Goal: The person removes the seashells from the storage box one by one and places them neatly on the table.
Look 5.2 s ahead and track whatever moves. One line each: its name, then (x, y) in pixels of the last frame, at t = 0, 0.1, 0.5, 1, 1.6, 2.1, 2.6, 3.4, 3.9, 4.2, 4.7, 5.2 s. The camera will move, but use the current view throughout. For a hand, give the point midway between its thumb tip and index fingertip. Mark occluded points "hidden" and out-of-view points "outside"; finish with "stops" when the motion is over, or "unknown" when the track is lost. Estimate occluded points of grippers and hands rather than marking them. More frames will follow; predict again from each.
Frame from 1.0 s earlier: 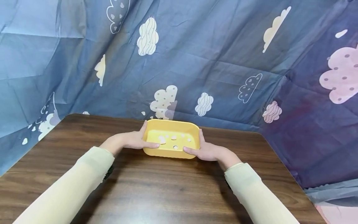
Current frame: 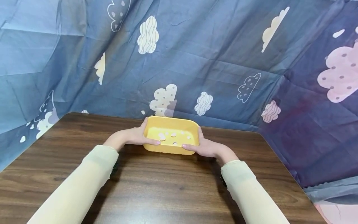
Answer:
left hand: (158, 128) (158, 129) (158, 128) (159, 128) (163, 122) (175, 122) (159, 124) (157, 130) (158, 129) (170, 123) (165, 136) (176, 138)

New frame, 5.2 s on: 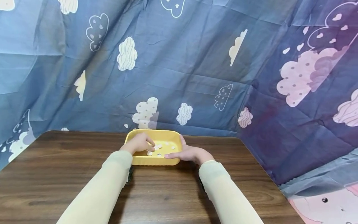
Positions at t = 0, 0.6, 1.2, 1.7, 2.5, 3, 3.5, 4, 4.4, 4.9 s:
white ribbed seashell: (150, 152) (153, 149) (156, 149) (156, 145) (132, 154) (123, 185) (121, 191) (121, 192) (119, 191) (122, 192)
left hand: (159, 147) (163, 149) (163, 150) (163, 146) (139, 155) (131, 188) (128, 192) stops

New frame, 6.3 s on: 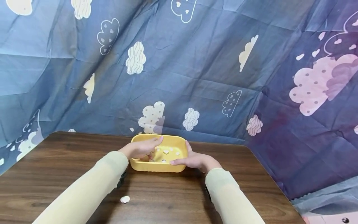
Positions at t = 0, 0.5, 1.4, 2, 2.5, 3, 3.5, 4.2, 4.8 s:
white ribbed seashell: (155, 153) (156, 149) (160, 150) (161, 151) (161, 150) (163, 134) (154, 146) (142, 172) (140, 193)
left hand: (168, 138) (166, 146) (167, 151) (167, 151) (167, 150) (170, 135) (160, 147) (144, 172) (142, 209)

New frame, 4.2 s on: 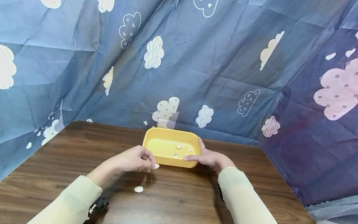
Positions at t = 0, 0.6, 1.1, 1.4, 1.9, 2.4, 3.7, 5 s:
white ribbed seashell: (156, 166) (154, 187) (152, 207) (151, 221) (164, 180) (162, 181) (154, 186) (151, 187)
left hand: (159, 167) (158, 202) unknown

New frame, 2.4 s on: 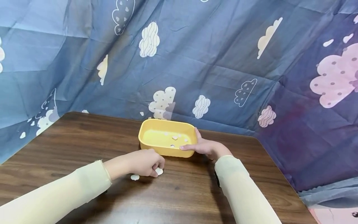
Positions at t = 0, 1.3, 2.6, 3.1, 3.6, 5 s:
white ribbed seashell: (159, 171) (151, 176) stops
left hand: (163, 173) (154, 179) (160, 174) (179, 137) (172, 143) (176, 144)

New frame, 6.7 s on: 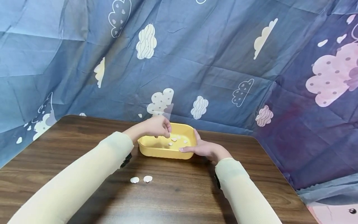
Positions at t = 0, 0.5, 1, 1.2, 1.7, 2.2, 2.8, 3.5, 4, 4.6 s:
small white seashell: (169, 132) (167, 141) (164, 154) (161, 165) (159, 179) stops
left hand: (175, 135) (173, 143) (170, 157) (168, 167) (166, 182) (166, 182) (167, 180) (179, 136) (177, 140) (178, 145)

